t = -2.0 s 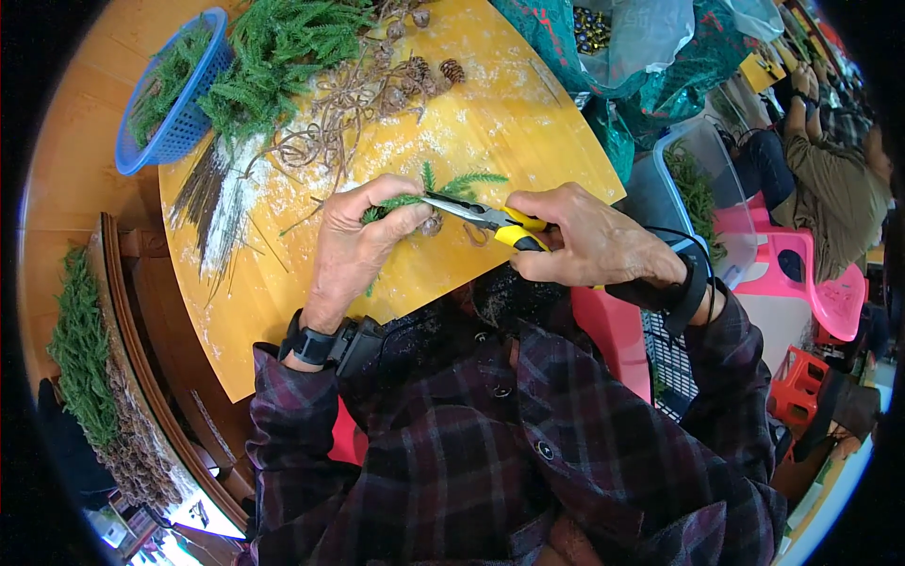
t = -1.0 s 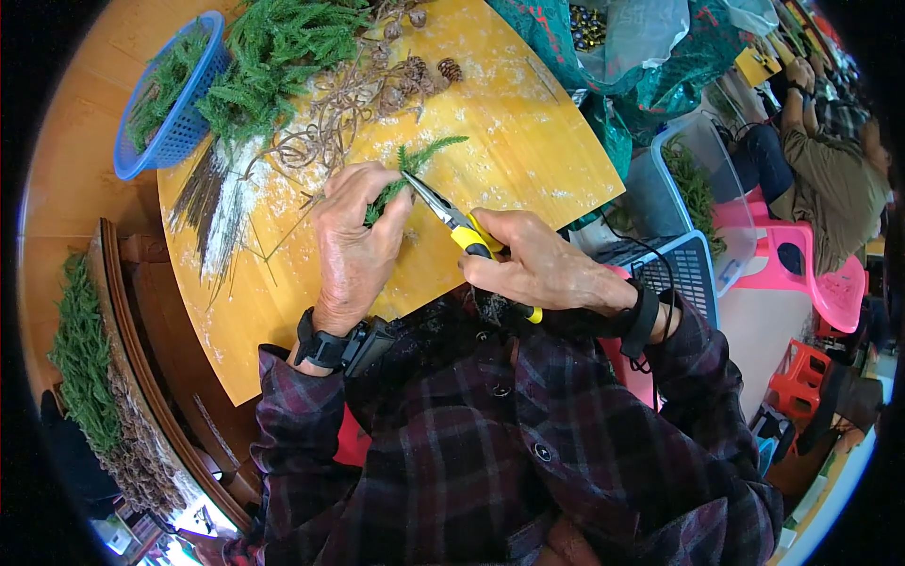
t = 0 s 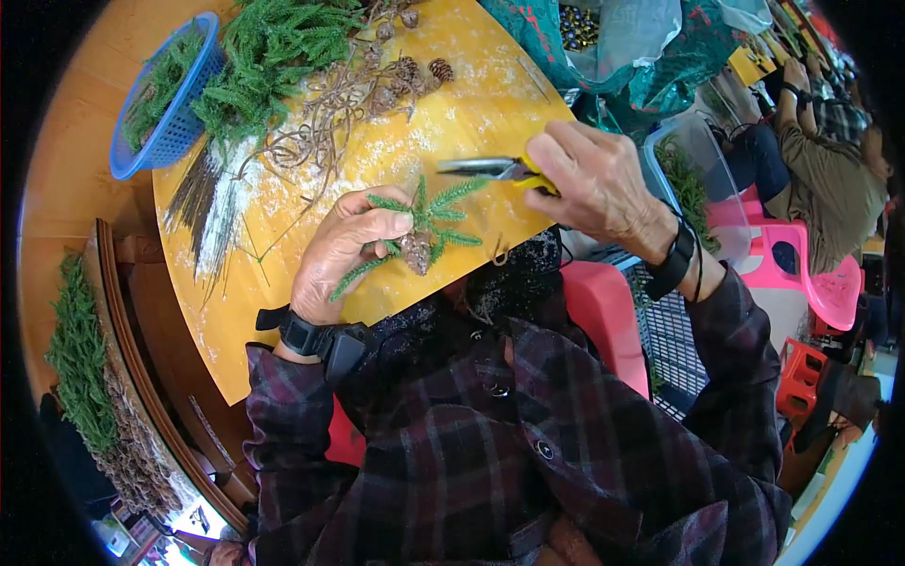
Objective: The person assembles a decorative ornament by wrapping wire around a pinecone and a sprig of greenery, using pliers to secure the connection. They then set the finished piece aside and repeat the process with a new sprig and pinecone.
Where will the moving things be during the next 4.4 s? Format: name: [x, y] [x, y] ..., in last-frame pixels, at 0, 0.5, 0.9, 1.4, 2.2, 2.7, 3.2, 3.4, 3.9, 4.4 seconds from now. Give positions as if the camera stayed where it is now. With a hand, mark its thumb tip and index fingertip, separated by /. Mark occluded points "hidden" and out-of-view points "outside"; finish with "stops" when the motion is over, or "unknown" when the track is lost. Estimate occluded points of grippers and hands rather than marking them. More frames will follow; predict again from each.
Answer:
yellow-handled needle-nose pliers: [515, 170] [496, 185] [497, 185] [505, 191] [500, 177] [491, 181] [491, 185] [498, 173] [488, 183] [485, 185]
green sprig and pinecone ornament: [420, 226] [425, 225] [429, 225] [413, 215] [412, 204] stops
left hand: [401, 216]/[406, 206] [406, 216]/[412, 209] [412, 216]/[417, 208] [422, 217]/[417, 208] [403, 201]/[404, 194] stops
right hand: [538, 181]/[545, 154] [524, 203]/[526, 173] [522, 200]/[526, 171] [542, 200]/[536, 167] [527, 193]/[525, 157] [518, 197]/[514, 164] [511, 203]/[514, 169] [512, 200]/[519, 162] [507, 200]/[512, 167] [504, 203]/[509, 169]

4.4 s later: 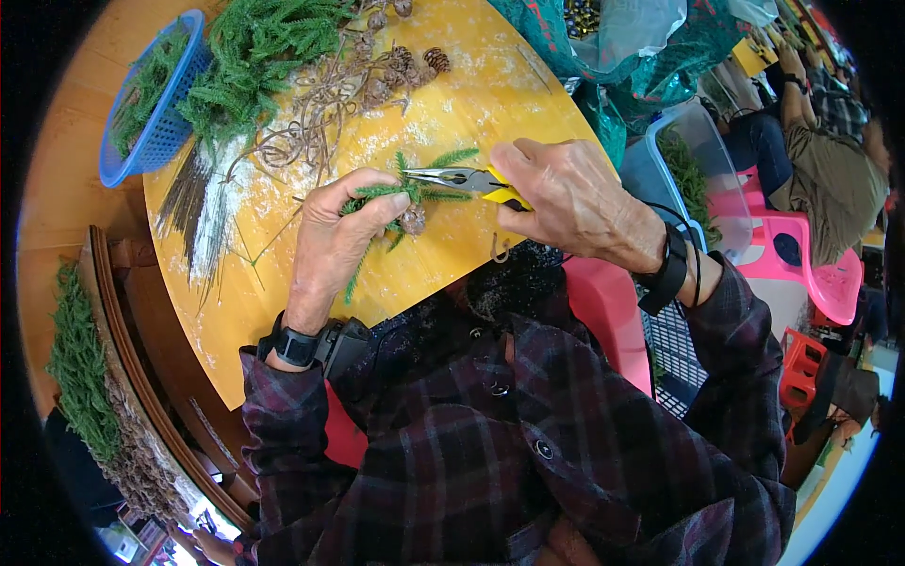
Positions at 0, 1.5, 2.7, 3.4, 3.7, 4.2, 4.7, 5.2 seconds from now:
yellow-handled needle-nose pliers: [486, 181] [483, 207] [513, 132] [500, 140] stops
green sprig and pinecone ornament: [409, 197] [415, 190] [414, 181] [405, 173] [429, 169] [436, 174] [135, 80] [145, 99]
left hand: [400, 199]/[403, 192] [404, 196]/[409, 188] [393, 185]/[400, 167] [372, 173]/[385, 156] [399, 178]/[403, 162] [427, 182]/[422, 169] [125, 96]/[136, 86] [126, 109]/[123, 102]
right hand: [506, 199]/[511, 165] [503, 239]/[514, 212] [514, 163]/[535, 146] [441, 183]/[431, 165] [424, 193]/[427, 164] [435, 196]/[441, 160] [457, 191]/[458, 150] [458, 201]/[448, 173]

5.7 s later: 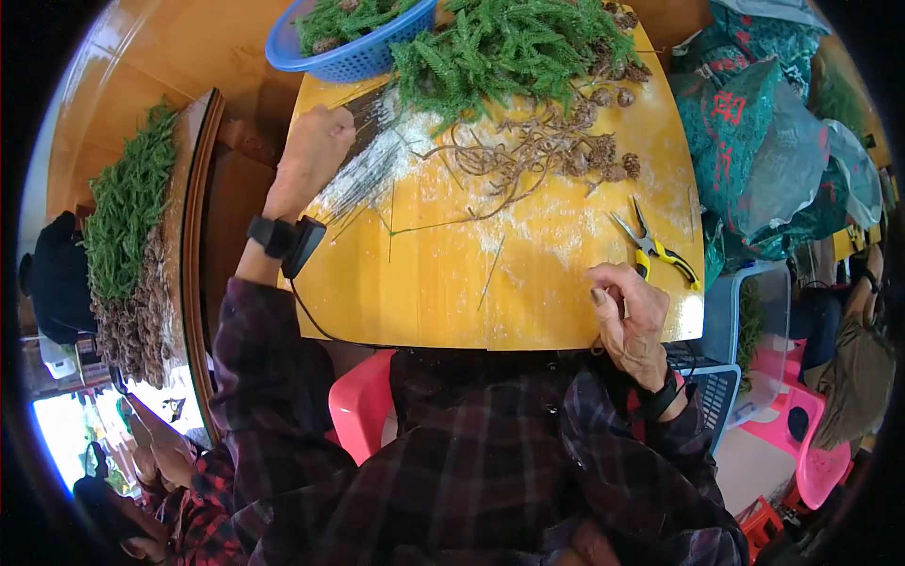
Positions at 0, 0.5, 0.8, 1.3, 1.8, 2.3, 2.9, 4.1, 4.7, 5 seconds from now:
thin piece of wire: hidden hidden hidden hidden hidden [598, 251] [677, 209] [584, 237] stops
small brown pinecone: [631, 166] [631, 166] [631, 166] [631, 166] [631, 166] [631, 166] hidden [580, 216] [573, 223] [573, 227]
left hand: [345, 130]/[344, 130] [343, 134]/[341, 136] [342, 132]/[340, 130] [340, 138]/[338, 135] [353, 138]/[360, 151] [567, 260]/[568, 276] [612, 159]/[627, 143] [565, 219]/[580, 187] [558, 239]/[582, 203] [558, 243]/[581, 211]
right hand: [594, 289]/[595, 273] [592, 287]/[591, 277] [592, 287]/[591, 276] [588, 289]/[588, 278] [586, 290]/[586, 280] [604, 259]/[582, 247] [691, 213]/[670, 193] [595, 251]/[576, 253] stops

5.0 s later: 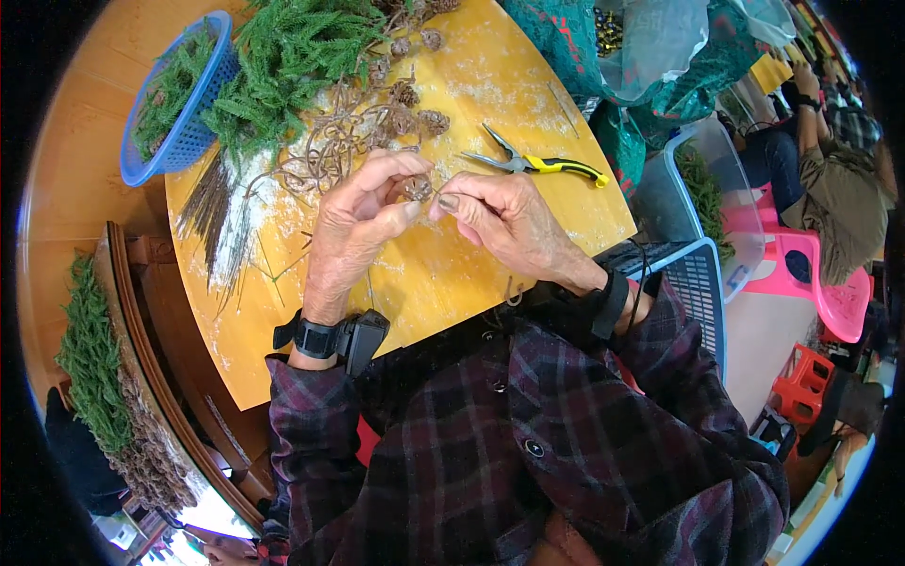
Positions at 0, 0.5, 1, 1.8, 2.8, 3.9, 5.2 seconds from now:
thin piece of wire: [436, 187] [441, 191] [437, 189] [445, 203] [444, 191] [458, 234] [458, 229]
small brown pinecone: [416, 188] [427, 189] [426, 180] [449, 213] [449, 221] [450, 255] [447, 235]
left hand: [412, 211]/[423, 166] [425, 209]/[430, 171] [425, 193]/[423, 162] [433, 215]/[447, 197] [438, 213]/[463, 211] [439, 250]/[462, 252] [428, 227]/[459, 227]
right hand: [450, 200]/[441, 216] [449, 203]/[446, 215] [449, 199]/[447, 220] [439, 218]/[441, 189] [456, 197]/[454, 198] [462, 208]/[458, 222] [481, 226]/[450, 206]

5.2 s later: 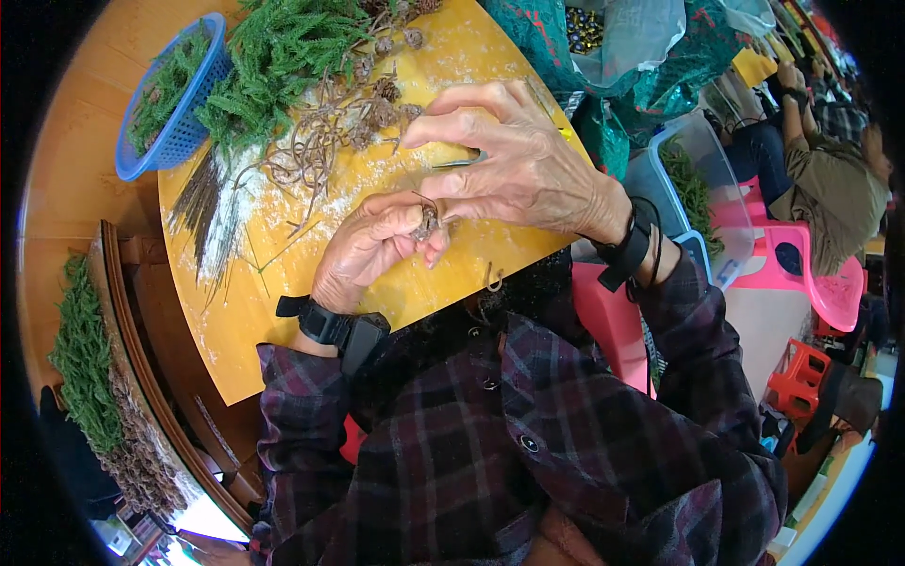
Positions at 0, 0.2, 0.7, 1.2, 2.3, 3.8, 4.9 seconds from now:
thin piece of wire: [436, 214] [439, 220] [436, 198] [439, 174] [433, 168] [427, 205] [454, 141]
small brown pinecone: [426, 221] [431, 220] [430, 211] [442, 201] [434, 194] [451, 230] [476, 178]
left hand: [407, 213]/[438, 214] [409, 211]/[439, 211] [412, 200]/[444, 198] [434, 196]/[456, 197] [432, 206]/[441, 194] [409, 201]/[415, 226] [238, 87]/[245, 67]
right hand: [458, 210]/[426, 188] [457, 218]/[418, 193] [458, 204]/[437, 183] [449, 191]/[464, 184] [435, 167]/[453, 174] [431, 210]/[440, 217] [465, 134]/[460, 163]

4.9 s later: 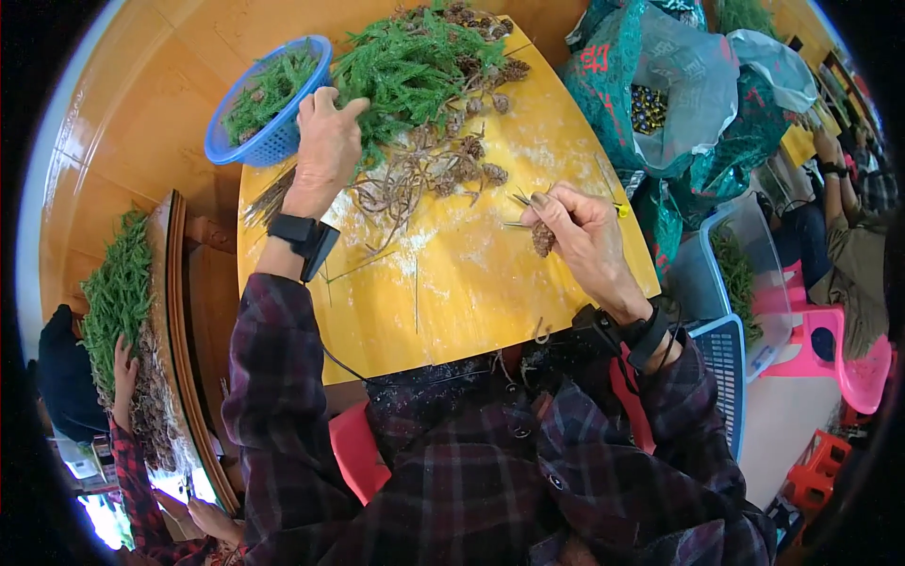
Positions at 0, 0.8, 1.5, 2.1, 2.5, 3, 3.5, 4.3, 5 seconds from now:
thin piece of wire: [529, 202] [530, 198] [550, 187] [554, 194] [557, 189] [540, 206] [553, 192] [554, 194] [523, 206]
green fir sprig: [365, 125] [360, 123] [427, 159] [495, 202] [497, 185] [499, 209] [515, 205] [514, 201] [500, 217]
left hand: [343, 112]/[352, 95] [350, 115]/[336, 126] [381, 149]/[386, 176] [466, 191]/[482, 179] [465, 203]/[468, 174] [469, 212]/[482, 212] [480, 210]/[499, 187] [495, 209]/[508, 195] [493, 221]/[506, 213]
right hand: [539, 198]/[531, 223] [540, 196]/[531, 222] [558, 182]/[534, 194] [561, 186]/[543, 214] [566, 182]/[546, 206] [552, 196]/[530, 214] [562, 184]/[543, 212] [563, 185]/[543, 213] [529, 215]/[530, 206]

